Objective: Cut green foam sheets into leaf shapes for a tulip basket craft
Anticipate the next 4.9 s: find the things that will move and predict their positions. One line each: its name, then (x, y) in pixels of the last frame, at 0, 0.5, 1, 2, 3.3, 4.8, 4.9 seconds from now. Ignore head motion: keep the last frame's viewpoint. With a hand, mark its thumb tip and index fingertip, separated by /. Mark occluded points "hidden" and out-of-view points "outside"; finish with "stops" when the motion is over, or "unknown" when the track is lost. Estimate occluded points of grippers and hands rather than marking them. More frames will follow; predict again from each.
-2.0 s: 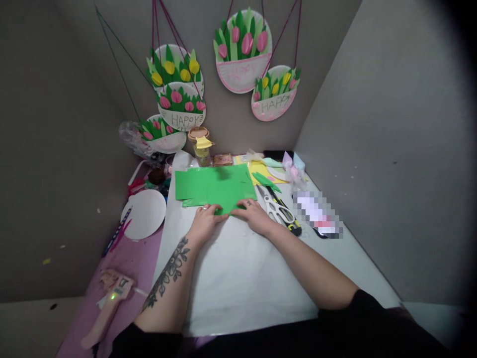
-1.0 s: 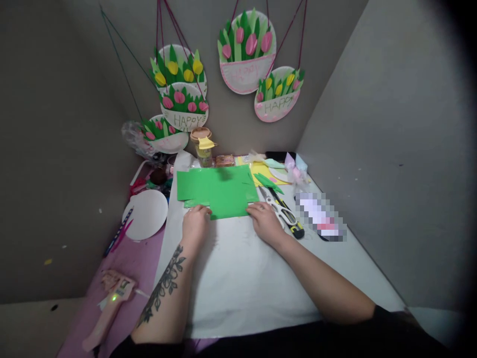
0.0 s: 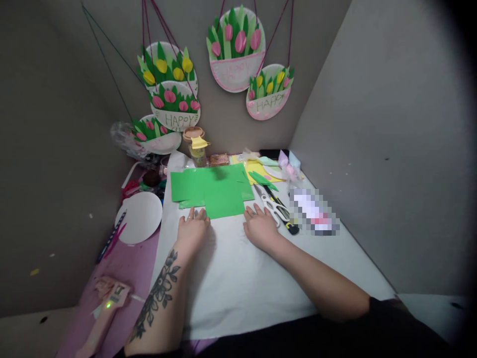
left hand: (201, 226)/(208, 223) (223, 226)/(229, 207) (234, 236)/(230, 217) (219, 221)/(222, 220) (208, 218)/(205, 220) (206, 223)/(210, 224) (206, 224)/(210, 224)
right hand: (246, 223)/(244, 212) (234, 225)/(227, 213) (231, 229)/(226, 217) (237, 219)/(237, 219) (243, 210)/(245, 209) (213, 226)/(208, 221) (215, 225)/(211, 220)

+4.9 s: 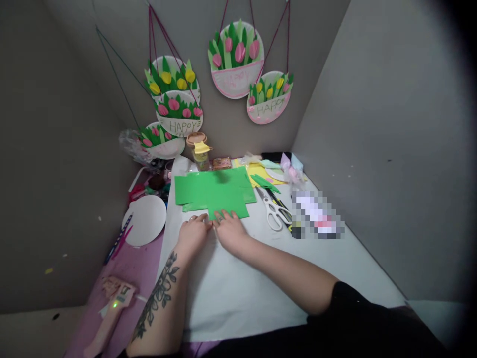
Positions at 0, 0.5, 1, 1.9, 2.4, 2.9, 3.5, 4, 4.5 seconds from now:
small green sheet: (227, 203) (227, 204) (227, 204) (220, 202) (219, 202) (219, 207) stops
black and yellow utility knife: (284, 215) (284, 215) (284, 215) (269, 225) (284, 219) (269, 211) (267, 214) (267, 214) (258, 216)
thin green scraps: hidden hidden hidden hidden (243, 200) (243, 200) (241, 201) (324, 299) hidden
left hand: (208, 226)/(212, 226) (205, 227)/(212, 228) (194, 213)/(199, 205) (210, 220)/(212, 223) (208, 221)/(210, 223) (207, 225)/(209, 228) (206, 225)/(209, 228) (210, 225)/(211, 227) (212, 225)/(211, 228)
right hand: (217, 227)/(213, 222) (253, 224)/(246, 215) (285, 203)/(284, 204) (260, 216)/(264, 219) (275, 211)/(278, 211) (261, 210)/(261, 203) (250, 210)/(249, 213) (348, 274)/(346, 265) (264, 221)/(265, 213)

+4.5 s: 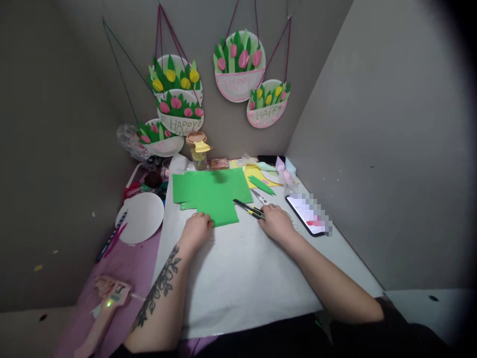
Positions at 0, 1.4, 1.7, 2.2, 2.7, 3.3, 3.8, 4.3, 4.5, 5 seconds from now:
black and yellow utility knife: (257, 214) (267, 217) (267, 217) (265, 221) (260, 223) (264, 215) (254, 221) (246, 226) stops
left hand: (210, 223)/(210, 226) (229, 222)/(232, 221) (228, 223)/(233, 221) (222, 219)/(228, 214) (215, 222)/(213, 223) (218, 223)/(224, 224) (213, 223)/(222, 216) (216, 223)/(224, 224) (217, 221)/(224, 224) (212, 219)/(219, 219)
right hand: (261, 219)/(262, 212) (274, 220)/(260, 214) (274, 222)/(259, 215) (270, 225)/(256, 218) (267, 227)/(251, 218) (270, 221)/(253, 211) (261, 225)/(246, 216) (252, 230)/(237, 221) (249, 232)/(234, 223) (251, 230)/(239, 221)

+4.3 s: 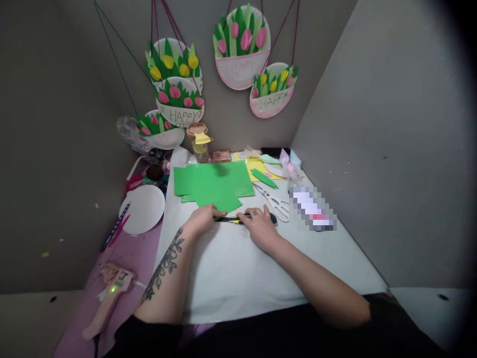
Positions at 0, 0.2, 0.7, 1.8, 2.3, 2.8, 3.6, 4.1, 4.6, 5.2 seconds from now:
black and yellow utility knife: (245, 219) (241, 221) (242, 218) (258, 209) stops
white scissors: (272, 203) (272, 203) (272, 203) (272, 203) (272, 203) (272, 203) (272, 203) (273, 203) (274, 192) (245, 218)
narrow green strip: hidden hidden hidden (239, 213) (226, 215) (218, 209) (208, 203) (209, 202) (202, 200) (194, 200)
left hand: (216, 216)/(224, 217) (217, 214)/(224, 217) (212, 212)/(220, 212) (222, 213)/(223, 216) (242, 219)/(242, 221) (233, 212)/(232, 217) (223, 206)/(222, 214) (224, 206)/(222, 214) (214, 201)/(215, 211) (210, 199)/(210, 202)
right hand: (252, 223)/(237, 214) (248, 225)/(234, 217) (251, 223)/(238, 214) (256, 213)/(255, 216) (245, 224)/(245, 228) (266, 207)/(263, 207) (284, 205)/(282, 202) (279, 212)/(282, 208) (272, 211)/(270, 210) (249, 239)/(245, 233)

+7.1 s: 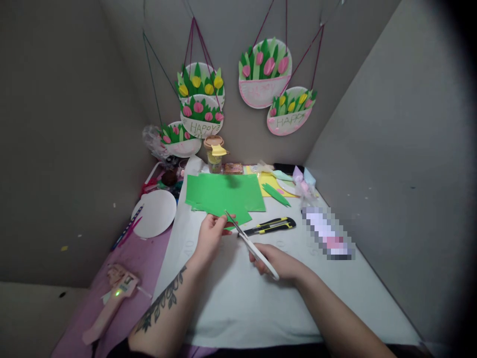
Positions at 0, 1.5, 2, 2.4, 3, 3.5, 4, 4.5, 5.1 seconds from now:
narrow green strip: (214, 211) (214, 210) (215, 208) (216, 207) (216, 207) (219, 207) (223, 210) (226, 210) (229, 214)
left hand: (228, 214)/(226, 216) (229, 213)/(225, 220) (230, 214)/(226, 221) (231, 214)/(227, 221) (231, 215)/(227, 222) (231, 215)/(227, 222) (237, 219)/(232, 226) stops

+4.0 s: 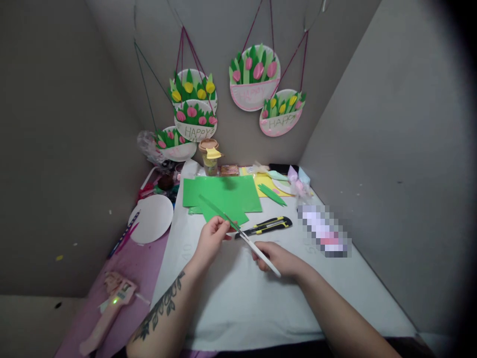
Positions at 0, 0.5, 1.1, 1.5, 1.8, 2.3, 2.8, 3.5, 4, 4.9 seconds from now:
narrow green strip: (219, 213) (221, 213) (225, 217) (225, 216) (225, 217) (229, 220) (229, 221) (234, 226) (234, 226) (239, 233)

